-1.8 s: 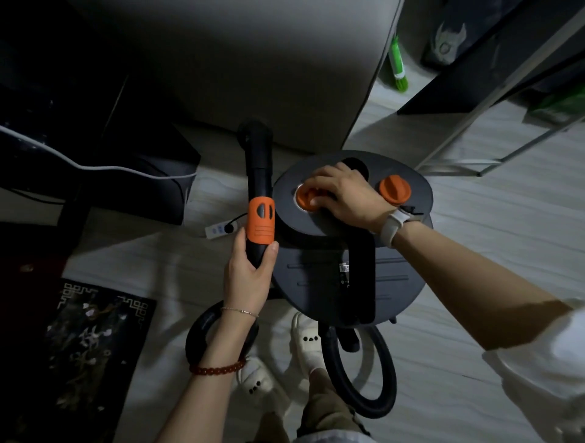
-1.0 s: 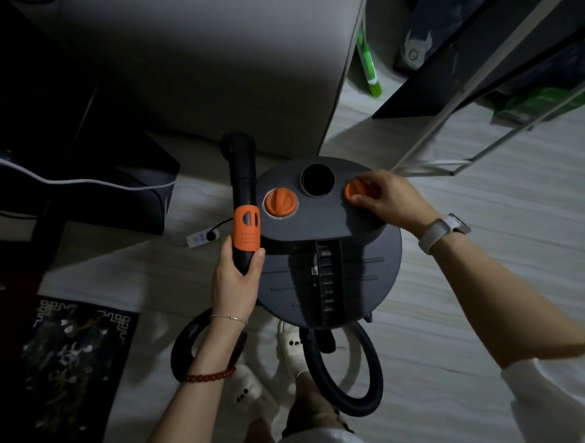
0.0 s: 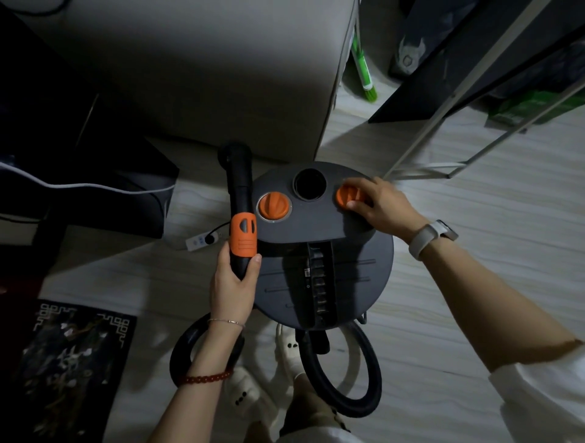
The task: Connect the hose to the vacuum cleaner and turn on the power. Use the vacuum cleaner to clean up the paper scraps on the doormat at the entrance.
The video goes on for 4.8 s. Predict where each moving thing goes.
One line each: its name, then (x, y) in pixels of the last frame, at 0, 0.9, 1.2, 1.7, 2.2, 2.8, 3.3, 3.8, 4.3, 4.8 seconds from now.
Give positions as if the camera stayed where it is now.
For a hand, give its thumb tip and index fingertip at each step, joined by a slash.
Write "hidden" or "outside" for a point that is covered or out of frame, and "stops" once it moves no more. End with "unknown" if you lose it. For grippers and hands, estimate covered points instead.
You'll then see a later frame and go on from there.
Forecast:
black vacuum hose with orange-collared handle: (243, 235) outside outside outside outside (49, 434) (65, 416) (73, 408) (75, 394) (81, 395)
left hand: (261, 252)/(245, 237) outside outside outside outside (61, 435)/(61, 438) (72, 416)/(79, 418) (73, 425)/(76, 424) (85, 416)/(85, 422) (86, 422)/(91, 428)
right hand: (348, 203)/(345, 176) outside outside outside outside outside/(68, 441) (96, 423)/(98, 417) (62, 392)/(69, 385) (65, 388)/(71, 389) (73, 391)/(79, 388)

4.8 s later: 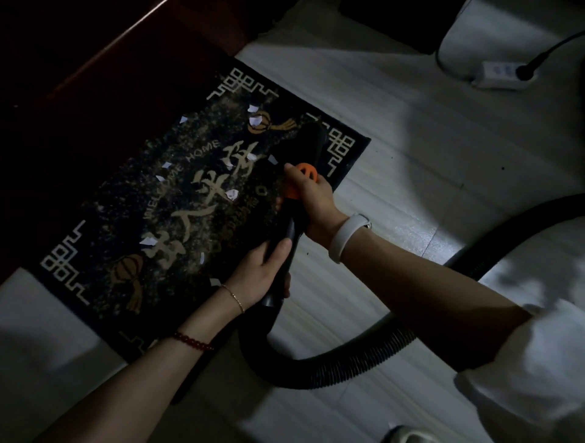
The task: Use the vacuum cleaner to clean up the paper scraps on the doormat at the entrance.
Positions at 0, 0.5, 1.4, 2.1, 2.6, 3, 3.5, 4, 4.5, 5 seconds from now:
black vacuum hose with orange-collared handle: (301, 180) (286, 163) (318, 158) (323, 171) (343, 178) (346, 198) (331, 146) (377, 178) (398, 174) (404, 190)
black doormat with gold lettering: (197, 204) (197, 204) (197, 204) (197, 204) (208, 220) (202, 208) (202, 208) (200, 211) (200, 206) (199, 203)
left hand: (288, 238)/(291, 256) (280, 219)/(287, 234) (305, 215)/(305, 241) (294, 228)/(294, 243) (288, 291)/(284, 259) (290, 269)/(288, 230) (289, 262)/(288, 225) (287, 259)/(286, 224) (287, 252)/(284, 218) (287, 252)/(283, 217)
right hand: (284, 169)/(283, 177) (269, 157)/(270, 167) (305, 151)/(301, 161) (307, 165)/(305, 176) (321, 176)/(337, 170) (325, 205)/(343, 200) (320, 154)/(334, 156) (370, 188)/(381, 184) (387, 193)/(400, 182) (390, 204)/(405, 194)

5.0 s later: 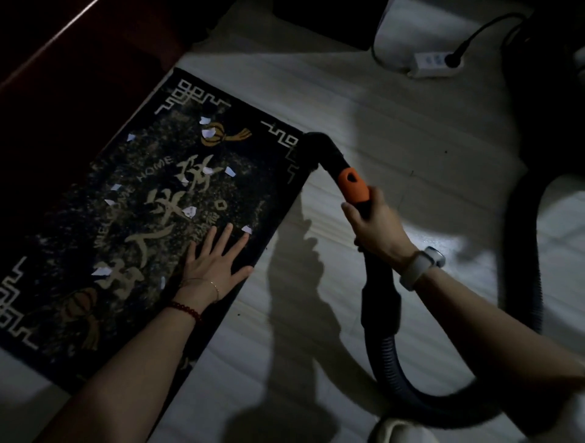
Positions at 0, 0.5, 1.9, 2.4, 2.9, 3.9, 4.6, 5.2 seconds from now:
black vacuum hose with orange-collared handle: (354, 186) (322, 187) (311, 206) (329, 159) (308, 173) (318, 205) (330, 252) (330, 257)
black doormat with gold lettering: (154, 227) (154, 223) (146, 221) (147, 221) (146, 223) (146, 225) (148, 240) (153, 232)
left hand: (252, 264)/(244, 229) (251, 262)/(244, 227) (251, 262)/(240, 225) (251, 263)/(239, 225) (252, 262)/(240, 225) (251, 262)/(240, 226) (230, 296)/(233, 279) (235, 288)/(238, 262)
right hand: (342, 203)/(357, 189) (316, 200)/(332, 198) (307, 220)/(319, 203) (318, 169)/(330, 165) (298, 182)/(307, 175) (310, 215)/(316, 205) (322, 268)/(327, 250) (323, 272)/(325, 252)

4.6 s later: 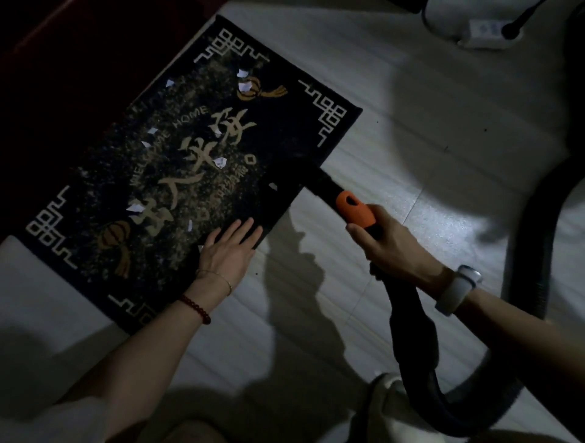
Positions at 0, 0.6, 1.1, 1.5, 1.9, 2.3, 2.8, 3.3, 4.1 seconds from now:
black vacuum hose with orange-collared handle: (356, 210) (355, 214) (342, 203) (315, 220) (345, 168) (352, 192) (364, 186) (317, 228) (280, 303)
black doormat with gold lettering: (187, 174) (190, 168) (189, 172) (189, 172) (194, 162) (194, 162) (203, 157) (201, 164) (190, 171)
left hand: (251, 245)/(255, 232) (257, 240)/(262, 217) (245, 272)/(243, 242) (245, 259)/(202, 223) (256, 245)/(214, 212) (256, 246)/(214, 213) (221, 278)/(179, 249) (196, 302)/(161, 283) (195, 314)/(158, 288)
right hand: (346, 223)/(352, 208) (347, 226)/(350, 210) (333, 215)/(338, 200) (308, 234)/(316, 216) (333, 179)/(344, 172) (344, 203)/(348, 189) (362, 187)/(348, 179) (308, 244)/(321, 231) (277, 326)/(283, 284)

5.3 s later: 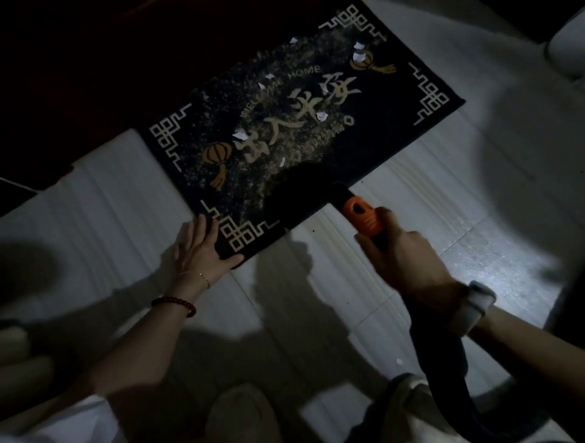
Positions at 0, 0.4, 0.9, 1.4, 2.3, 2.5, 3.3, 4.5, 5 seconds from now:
black vacuum hose with orange-collared handle: (363, 216) (290, 264) (315, 247) (327, 221) (277, 230) (333, 194) (410, 137) (375, 177) (367, 177)
left hand: (243, 252)/(212, 216) (239, 257)/(199, 214) (237, 256)/(200, 216) (239, 256)/(201, 216) (239, 258)/(200, 217) (240, 259)/(202, 213) (264, 234)/(226, 201) stops
right hand: (355, 231)/(372, 202) (286, 284)/(291, 242) (308, 262)/(318, 233) (323, 235)/(334, 206) (278, 243)/(288, 209) (329, 206)/(344, 180) (399, 147)/(410, 140) (367, 191)/(376, 177) (360, 191)/(371, 180)

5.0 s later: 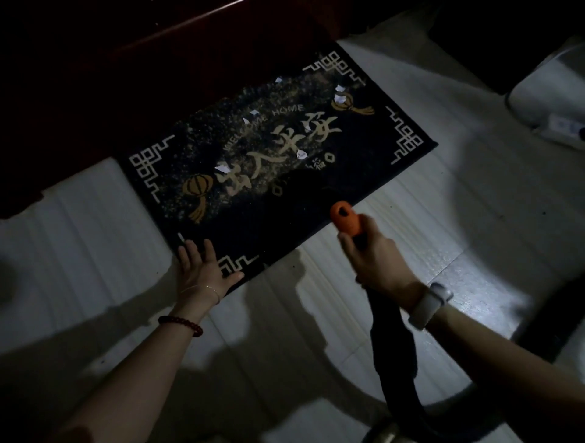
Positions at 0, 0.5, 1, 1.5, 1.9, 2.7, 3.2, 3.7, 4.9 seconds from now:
black vacuum hose with orange-collared handle: (346, 219) (355, 169) (364, 173) (365, 166) (342, 181) (285, 240) (351, 169) (298, 183) (287, 189)
right hand: (339, 233)/(349, 221) (347, 175)/(358, 172) (357, 178)/(362, 177) (355, 174)/(362, 171) (335, 190)/(343, 180) (280, 257)/(290, 228) (342, 177)/(353, 169) (293, 196)/(305, 179) (281, 204)/(293, 182)

